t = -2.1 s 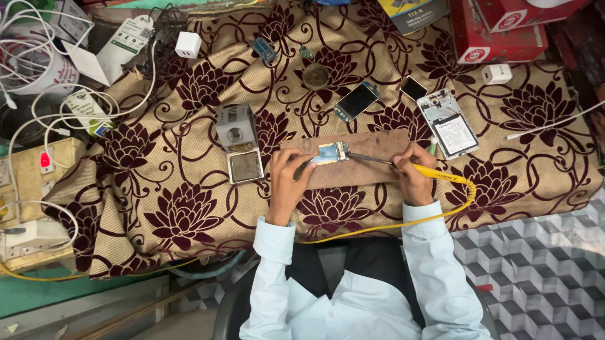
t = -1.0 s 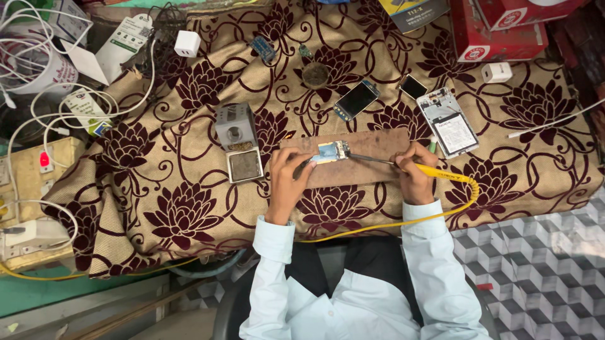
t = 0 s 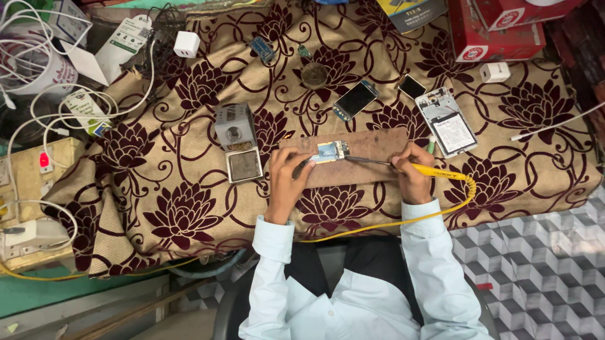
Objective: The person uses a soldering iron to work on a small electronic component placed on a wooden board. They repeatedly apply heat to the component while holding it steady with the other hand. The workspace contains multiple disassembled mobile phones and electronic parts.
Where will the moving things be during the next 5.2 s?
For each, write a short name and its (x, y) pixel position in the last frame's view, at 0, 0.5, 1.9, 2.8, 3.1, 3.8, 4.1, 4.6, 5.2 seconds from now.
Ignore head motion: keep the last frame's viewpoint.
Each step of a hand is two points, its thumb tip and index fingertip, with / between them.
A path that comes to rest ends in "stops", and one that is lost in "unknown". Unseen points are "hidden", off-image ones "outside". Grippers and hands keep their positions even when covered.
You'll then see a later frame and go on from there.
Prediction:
yellow soldering iron: (408, 167) (409, 166) (407, 162) (406, 164) (402, 164) (399, 159) (398, 158) (392, 165) (368, 173)
left hand: (314, 165)/(311, 153) (315, 165)/(311, 155) (314, 165)/(310, 154) (314, 164)/(311, 153) (315, 164)/(311, 153) (316, 166)/(311, 155) (316, 165)/(310, 155) (312, 167)/(310, 146) (307, 167)/(303, 139)
right hand: (397, 161)/(406, 166) (399, 160)/(407, 165) (399, 153)/(405, 160) (396, 156)/(403, 163) (390, 156)/(399, 163) (386, 153)/(395, 160) (386, 152)/(394, 159) (381, 158)/(389, 164) (358, 166)/(364, 172)

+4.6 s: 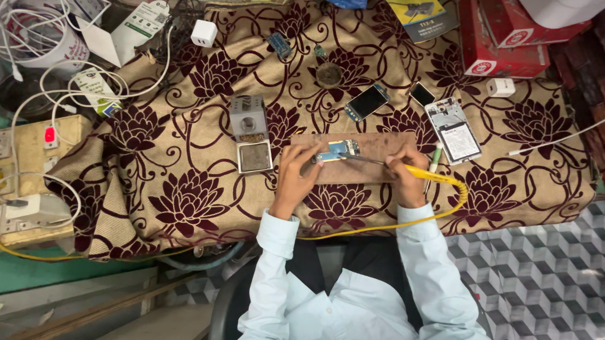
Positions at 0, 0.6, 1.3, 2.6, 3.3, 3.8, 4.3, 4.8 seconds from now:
yellow soldering iron: (400, 167) (376, 174) (377, 173) (376, 173) (390, 170) (413, 164) (422, 164) (423, 164)
small blue circuit board: (338, 149) (338, 149) (339, 149) (337, 149) (337, 148) (338, 149) (339, 143) (332, 130)
left hand: (321, 164)/(321, 143) (316, 164)/(314, 136) (317, 164)/(316, 138) (317, 163)/(315, 138) (317, 164)/(315, 137) (316, 164)/(319, 137) (321, 154)/(314, 123) (316, 145)/(313, 121)
right hand: (390, 160)/(397, 167) (366, 167)/(372, 173) (368, 165)/(373, 172) (366, 164)/(373, 171) (382, 161)/(388, 169) (409, 155)/(415, 163) (423, 155)/(429, 164) (422, 156)/(428, 164)

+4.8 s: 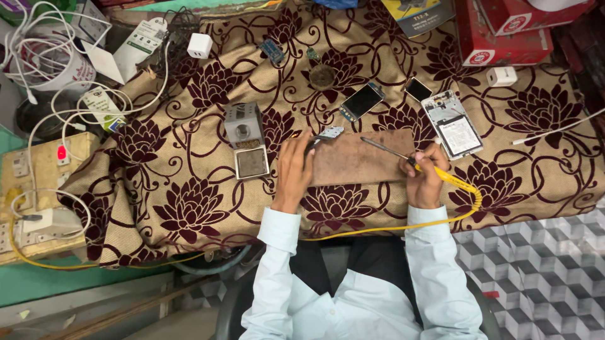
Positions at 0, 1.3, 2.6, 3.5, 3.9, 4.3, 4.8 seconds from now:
small blue circuit board: (327, 134) (318, 112) hidden (315, 118) stops
phone with black screen and exposed blue back: (361, 102) (361, 102) (349, 111) (321, 146) (322, 158) (321, 158) (327, 155)
left hand: (312, 150)/(308, 127) (311, 116)/(302, 115) (349, 126)/(338, 99) (305, 148)/(309, 147) (305, 156)/(300, 165) (317, 164)/(300, 154) (322, 173)/(311, 147)
right hand: (419, 156)/(426, 164) (420, 156)/(425, 163) (422, 158)/(427, 166) (418, 159)/(424, 164) (418, 158)/(423, 165) (413, 159)/(419, 166) (406, 159)/(414, 167)

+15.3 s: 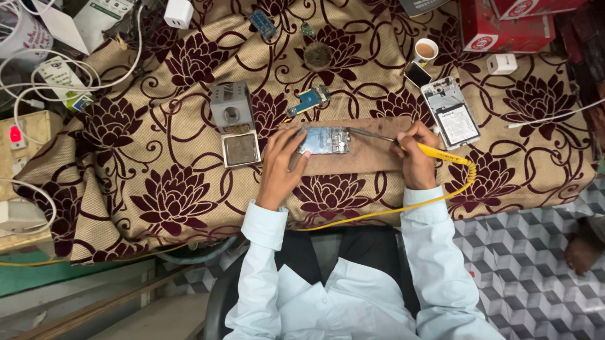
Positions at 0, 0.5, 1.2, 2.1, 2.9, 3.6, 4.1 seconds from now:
yellow soldering iron: (408, 144) (410, 124) (413, 126) (426, 119) (283, 141) (280, 157) (285, 153)
phone with black screen and exposed blue back: (323, 141) (325, 139) (327, 138) (325, 138) (334, 134) (323, 133) (323, 132)
left hand: (307, 154)/(304, 132) (307, 153)/(305, 130) (310, 153)/(306, 130) (310, 151)/(305, 129) (310, 155)/(301, 129) (307, 144)/(297, 122) (306, 145)/(296, 119)
right hand: (402, 137)/(410, 145) (402, 118)/(412, 124) (405, 119)/(416, 125) (421, 108)/(429, 116) (264, 134)/(274, 132) (259, 153)/(269, 150) (266, 150)/(275, 148)

